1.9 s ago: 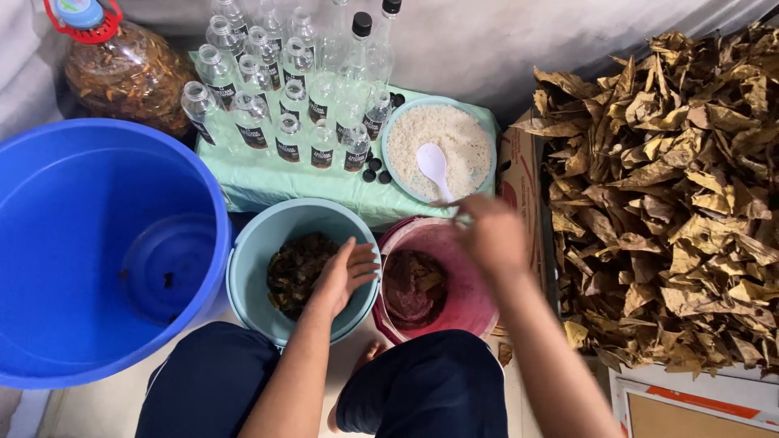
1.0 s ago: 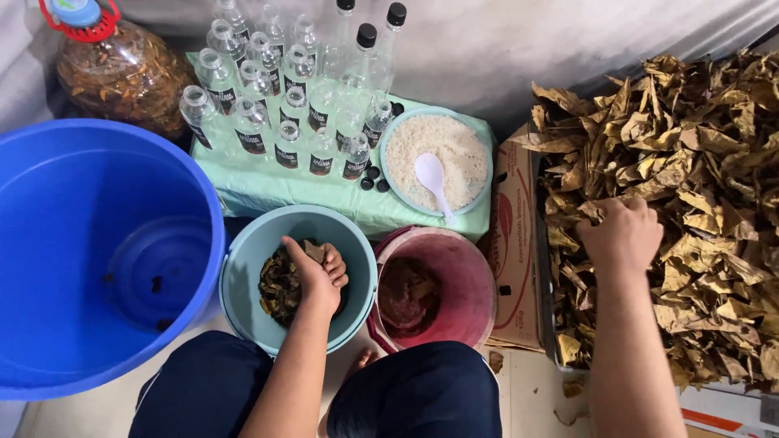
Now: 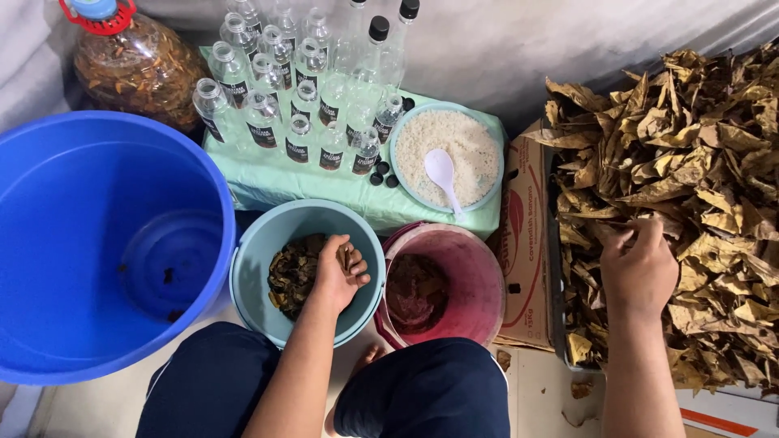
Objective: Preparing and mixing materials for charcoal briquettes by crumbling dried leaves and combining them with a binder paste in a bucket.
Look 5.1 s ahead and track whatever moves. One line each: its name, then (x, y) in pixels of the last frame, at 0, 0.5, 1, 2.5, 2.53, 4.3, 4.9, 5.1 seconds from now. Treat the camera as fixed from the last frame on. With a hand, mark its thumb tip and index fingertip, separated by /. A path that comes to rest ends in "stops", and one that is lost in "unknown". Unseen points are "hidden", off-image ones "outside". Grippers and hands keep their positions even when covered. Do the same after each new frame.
handful of dried brown leaves: (346, 258) (349, 259) (348, 258) (355, 260) (355, 262) (362, 273) hidden hidden
left hand: (344, 237)/(344, 252) (348, 233)/(346, 253) (349, 234)/(347, 252) (352, 218)/(382, 228) (353, 222)/(378, 233) (362, 252)/(368, 254) (345, 255)/(345, 267) (342, 254)/(350, 263)
right hand: (638, 235)/(638, 229) (610, 232)/(632, 231) (629, 237)/(649, 242) (371, 271)/(367, 251) (372, 266)/(367, 250) (548, 402)/outside (649, 294)/(670, 266) (661, 268)/(669, 260)

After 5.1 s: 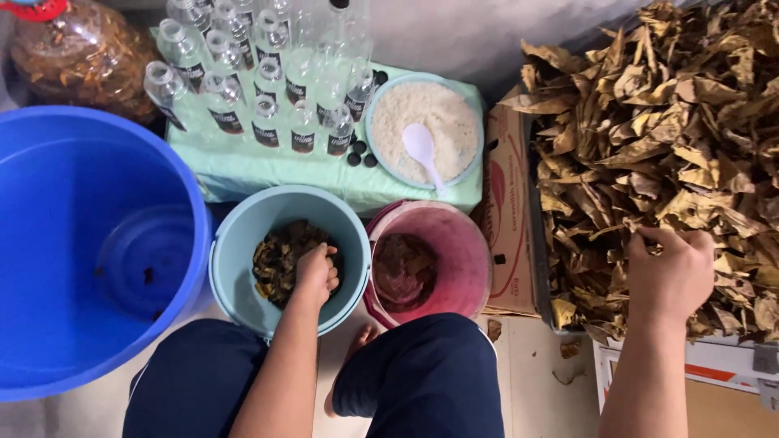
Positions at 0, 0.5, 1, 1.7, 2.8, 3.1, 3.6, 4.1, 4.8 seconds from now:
handful of dried brown leaves: hidden hidden (337, 254) hidden (341, 247) hidden hidden hidden (340, 235)
left hand: (323, 244)/(331, 253) (340, 234)/(350, 241) (338, 213)/(356, 222) (318, 233)/(327, 255) (331, 204)/(347, 221) (319, 210)/(335, 227) (318, 216)/(325, 246) (321, 220)/(332, 228) (317, 199)/(357, 198)
right hand: (641, 237)/(649, 228) (546, 229)/(552, 221) (339, 241)/(337, 243) (584, 285)/(594, 263) (339, 255)/(343, 255) (390, 272)/(393, 251) (593, 282)/(638, 254) (642, 277)/(643, 271) (339, 230)/(335, 223)

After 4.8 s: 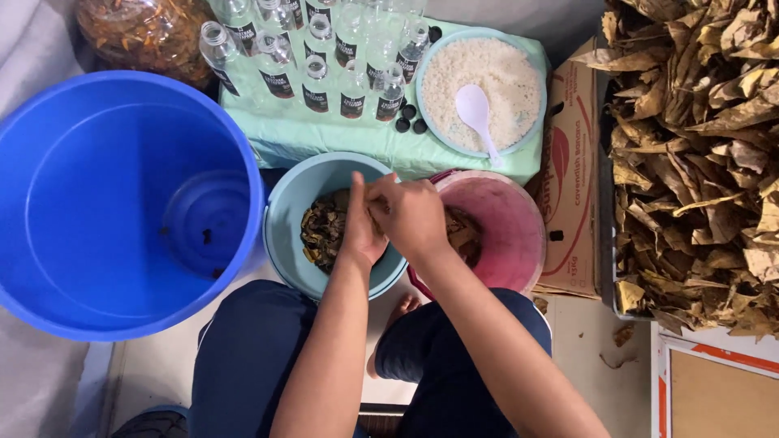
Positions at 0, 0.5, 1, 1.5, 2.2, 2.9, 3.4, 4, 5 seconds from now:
handful of dried brown leaves: (379, 209) (379, 227) (376, 229) (387, 222) (351, 219) hidden hidden (353, 222) hidden
small yellow dried leaf: (631, 296) (631, 296) (624, 294) (427, 195) hidden hidden hidden hidden hidden
left hand: (355, 172)/(395, 171) (366, 191)/(363, 218) (368, 196)/(379, 208) (378, 185)/(401, 201) (308, 193)/(331, 206) (330, 197)/(319, 194) (341, 200)/(332, 197) (346, 212)/(348, 214) (339, 212)/(347, 229)
right hand: (378, 204)/(373, 197) (471, 230)/(474, 212) (613, 295)/(622, 290) (434, 214)/(437, 211) (367, 198)/(365, 191) (344, 212)/(336, 199) (392, 211)/(377, 211) (357, 227)/(356, 199) (349, 218)/(343, 216)

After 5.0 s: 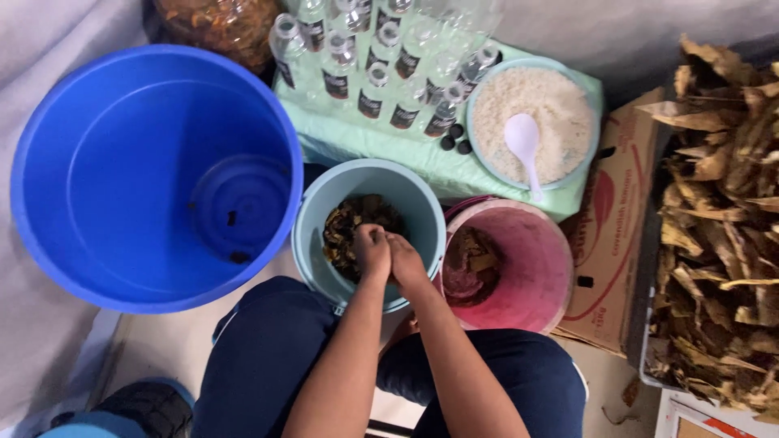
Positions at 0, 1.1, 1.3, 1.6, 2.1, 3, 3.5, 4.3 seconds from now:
large yellow dried leaf: hidden hidden hidden hidden hidden outside (701, 340) (654, 354)
left hand: (377, 225)/(380, 242) (452, 259)/(459, 253) (521, 279)/(532, 275) (644, 289)/(634, 287) (615, 317)/(559, 291) (686, 324)/(684, 345) (676, 318)/(658, 298) (668, 341)/(647, 294)
right hand: (388, 234)/(380, 229) (740, 309)/(760, 290) (772, 302)/(774, 301) (737, 299)/(745, 303) (690, 356)/(696, 362) outside (669, 403)/(684, 408) (690, 309)/(690, 300)

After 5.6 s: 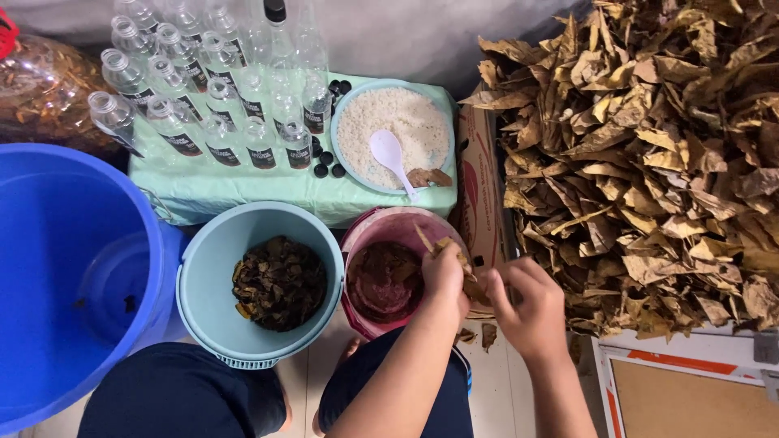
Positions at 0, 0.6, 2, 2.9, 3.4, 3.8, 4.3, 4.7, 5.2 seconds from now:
large yellow dried leaf: (469, 282) (408, 250) (406, 293) (423, 298) (428, 300) (430, 302) (428, 298) (371, 276) hidden
narrow tan dried leaf: hidden hidden hidden hidden (604, 135) (601, 131) (581, 150) (373, 252) hidden
left hand: (452, 250)/(452, 245) (396, 192)/(403, 222) (417, 261)/(422, 244) (409, 241)/(411, 264) (413, 250)/(413, 266) (413, 250)/(415, 269) (414, 247)/(418, 265) (388, 212)/(392, 235) (210, 202)/(243, 205)
right hand: (490, 276)/(488, 277) (451, 190)/(458, 170) (411, 299)/(406, 287) (542, 187)/(542, 178) (575, 133)/(619, 117) (598, 123)/(600, 115) (578, 176)/(579, 173) (378, 286)/(380, 289) (214, 251)/(191, 227)

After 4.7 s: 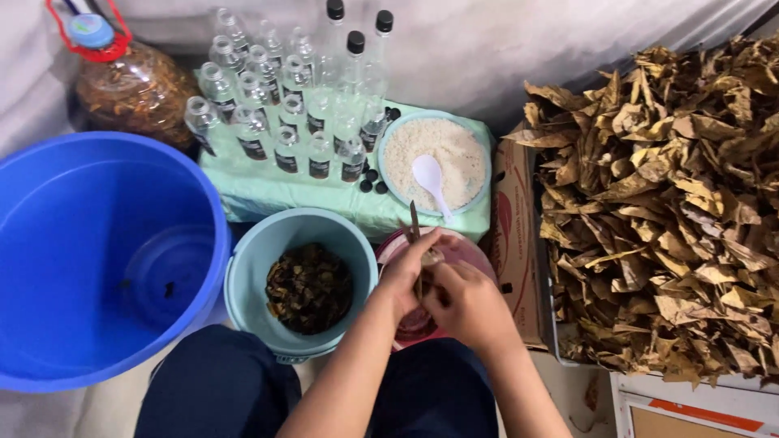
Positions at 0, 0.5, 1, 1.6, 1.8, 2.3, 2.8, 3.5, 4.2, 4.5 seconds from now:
left hand: (443, 223)/(442, 245) (287, 195)/(313, 202) (327, 214)/(334, 199) (315, 200)/(321, 204) (330, 210)/(357, 218) (329, 230)/(350, 238) (323, 223)/(334, 235) (293, 218)/(302, 246) (318, 273)/(312, 275) (335, 270)/(337, 274)
right hand: (433, 286)/(437, 288) (307, 234)/(290, 212) (331, 235)/(341, 196) (340, 230)/(327, 245) (343, 215)/(336, 243) (342, 237)/(338, 207) (329, 244)/(337, 211) (305, 248)/(322, 218) (334, 280)/(342, 259) (393, 253)/(398, 233)

